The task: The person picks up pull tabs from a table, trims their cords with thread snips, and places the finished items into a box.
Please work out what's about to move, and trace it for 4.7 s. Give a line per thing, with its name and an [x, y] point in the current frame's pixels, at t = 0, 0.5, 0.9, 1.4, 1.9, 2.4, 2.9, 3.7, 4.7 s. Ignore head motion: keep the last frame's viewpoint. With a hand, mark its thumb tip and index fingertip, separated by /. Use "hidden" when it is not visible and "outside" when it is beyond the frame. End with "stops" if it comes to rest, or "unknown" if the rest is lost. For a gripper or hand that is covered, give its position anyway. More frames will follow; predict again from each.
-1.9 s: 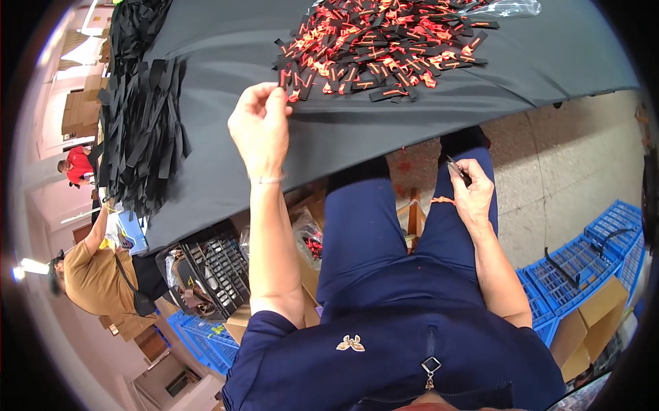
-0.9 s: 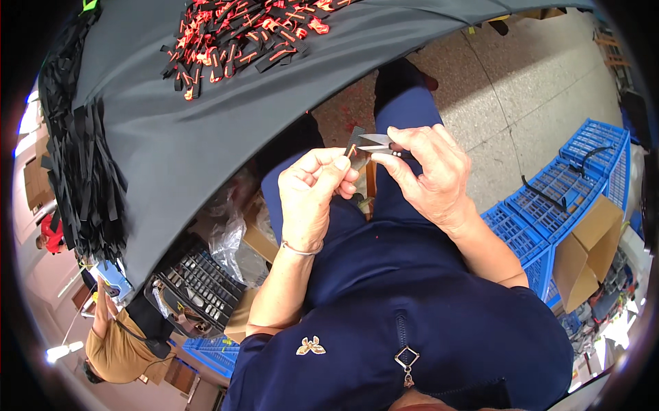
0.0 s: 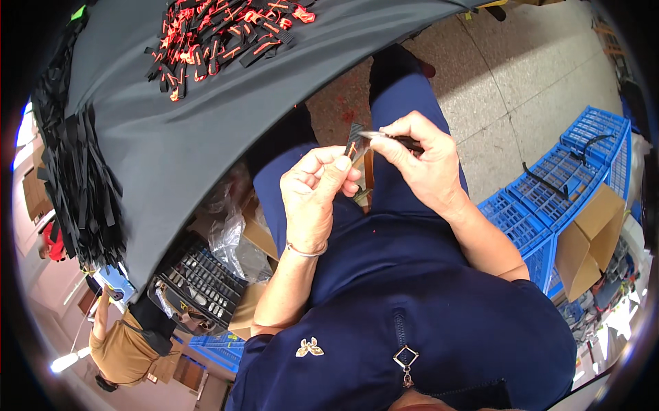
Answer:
thread snips: [391, 141] [360, 142] [377, 142] [372, 146] [372, 148] [380, 136] [372, 146] [375, 149] [382, 115]
black pull tab with orange cord: [353, 146] [352, 157] [342, 148] [347, 150] [355, 151] [351, 152] [341, 147] [346, 150] [271, 180]
left hand: [344, 158]/[349, 152] [347, 166]/[348, 161] [334, 162]/[340, 159] [338, 163]/[345, 160] [354, 161]/[356, 157] [347, 165]/[351, 160] [334, 160]/[342, 148] [339, 163]/[342, 148] [270, 194]/[274, 185]
right hand: [374, 143]/[389, 140] [377, 140]/[374, 133] [377, 153]/[389, 133] [375, 155]/[385, 137] [360, 159]/[365, 159] [362, 144]/[366, 157] [370, 154]/[379, 137] [373, 156]/[380, 144] [372, 123]/[376, 114]

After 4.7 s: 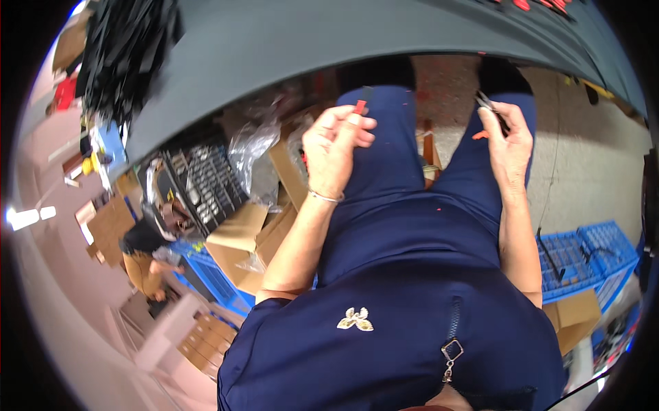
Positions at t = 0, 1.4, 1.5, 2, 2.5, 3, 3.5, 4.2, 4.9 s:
thread snips: [492, 111] [480, 109] [480, 110] [500, 121] [529, 126] [501, 129] [487, 136] [492, 142] [494, 146]
black pull tab with orange slider: hidden hidden outside [478, 82] [469, 89] [479, 105] [480, 121] stops
left hand: [354, 117]/[358, 111] outside outside [453, 89]/[454, 84] [452, 109]/[461, 103] [461, 121]/[469, 118] [462, 132]/[468, 124] [464, 133]/[470, 125] [463, 135]/[470, 130]
right hand: [481, 111]/[486, 107] [471, 110]/[484, 107] [470, 111]/[484, 107] [485, 117]/[493, 106] [516, 120]/[526, 104] [495, 138]/[518, 127] [479, 146]/[496, 133] [488, 146]/[500, 138] [486, 151]/[502, 142]

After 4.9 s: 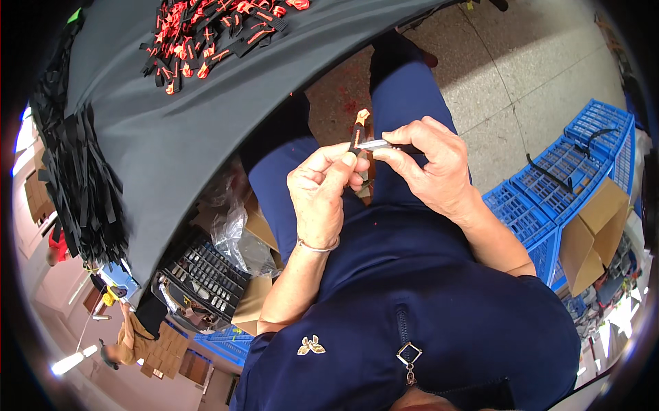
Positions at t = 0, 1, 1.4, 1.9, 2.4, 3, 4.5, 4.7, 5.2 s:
thread snips: [387, 146] [395, 127] [395, 124] [392, 127] [392, 141] [382, 135] [412, 96] [406, 95] [405, 98]
black pull tab with orange slider: [358, 134] [370, 143] [366, 143] [365, 134] [366, 150] [358, 126] [247, 219] [267, 238] hidden
left hand: [349, 157]/[357, 146] [358, 160]/[367, 150] [364, 156]/[361, 141] [349, 148]/[352, 141] [352, 150]/[364, 146] [343, 144]/[354, 137] [244, 229]/[246, 226] [266, 242]/[266, 240] [253, 207]/[248, 198]
right hand: [383, 154]/[392, 137] [379, 139]/[391, 129] [372, 125]/[377, 127] [374, 129]/[381, 111] [370, 145]/[373, 140] [382, 147]/[391, 125] [402, 99]/[406, 90] [396, 97]/[400, 88] [396, 102]/[401, 93]

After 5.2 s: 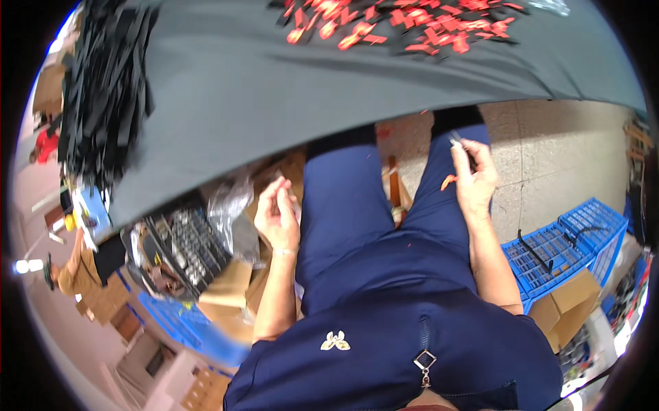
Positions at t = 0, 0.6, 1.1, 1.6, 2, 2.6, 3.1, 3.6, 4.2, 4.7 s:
thread snips: [463, 149] [460, 153] [458, 153] [467, 166] [451, 172] [453, 172] [451, 176] [473, 170] [464, 167] [448, 176]
black pull tab with orange cord: hidden [363, 41] [360, 35] [413, 132] [425, 163] [429, 171] [430, 169] [424, 173] [427, 168] [429, 167]
left hand: [284, 191]/[281, 180] [346, 44]/[355, 27] [346, 35]/[352, 27] [401, 135]/[403, 127] [410, 163]/[417, 158] [419, 171]/[425, 166] [422, 172]/[425, 166] [417, 182]/[417, 175] [418, 178]/[421, 172] [420, 178]/[425, 172]
right hand: [455, 149]/[461, 144] [451, 154]/[460, 148] [449, 154]/[457, 149] [453, 167]/[471, 154] [444, 179]/[464, 169] [450, 177]/[465, 172] [451, 182]/[465, 172] [453, 171]/[460, 160] [450, 170]/[460, 156] [444, 182]/[461, 176]

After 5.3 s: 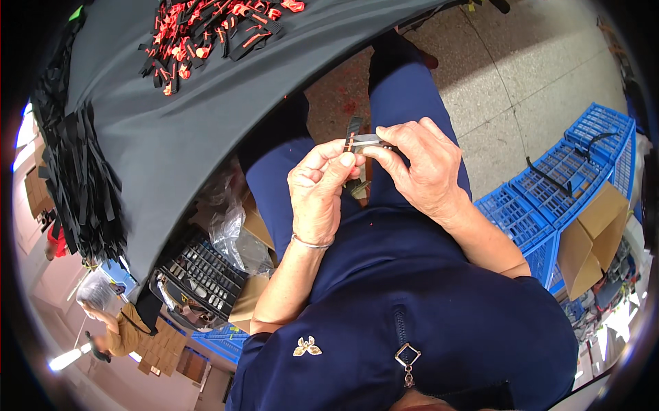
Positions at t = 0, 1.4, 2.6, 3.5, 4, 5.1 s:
thread snips: [375, 141] [381, 143] [394, 98] [401, 98] [394, 107] [387, 140]
black pull tab with orange cord: hidden hidden hidden hidden [172, 82] [349, 146]
left hand: [348, 155]/[351, 142] [349, 154]/[357, 143] [252, 232]/[244, 229] [186, 67]/[181, 64] [171, 93]/[169, 85] [335, 158]/[345, 142]
right hand: [374, 146]/[389, 136] [378, 149]/[392, 140] [386, 103]/[391, 96] [393, 99]/[398, 93] [385, 109]/[391, 102] [379, 147]/[396, 136]

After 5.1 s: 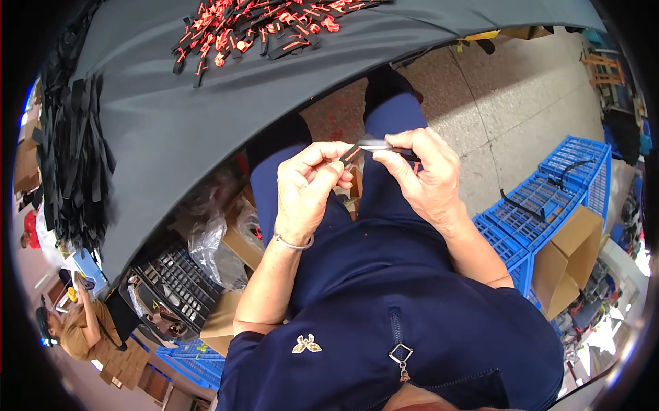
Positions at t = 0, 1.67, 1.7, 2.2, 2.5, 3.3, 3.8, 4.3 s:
thread snips: [387, 148] [393, 155] [393, 155] [388, 155] [388, 154] [353, 172] [385, 154] [377, 150]
black pull tab with orange cord: [352, 152] [367, 151] [367, 151] [367, 152] [366, 151] [328, 182] [235, 222] hidden
left hand: [340, 161]/[349, 149] [354, 162]/[360, 162] [354, 162]/[360, 162] [355, 165]/[361, 162] [353, 165]/[360, 161] [319, 193]/[328, 176] [237, 230]/[236, 223] [238, 232]/[232, 220]
right hand: [380, 153]/[395, 145] [389, 162]/[403, 147] [388, 163]/[402, 147] [386, 161]/[399, 152] [384, 162]/[397, 151] [355, 179]/[360, 167] [377, 158]/[379, 146] [374, 158]/[376, 151]

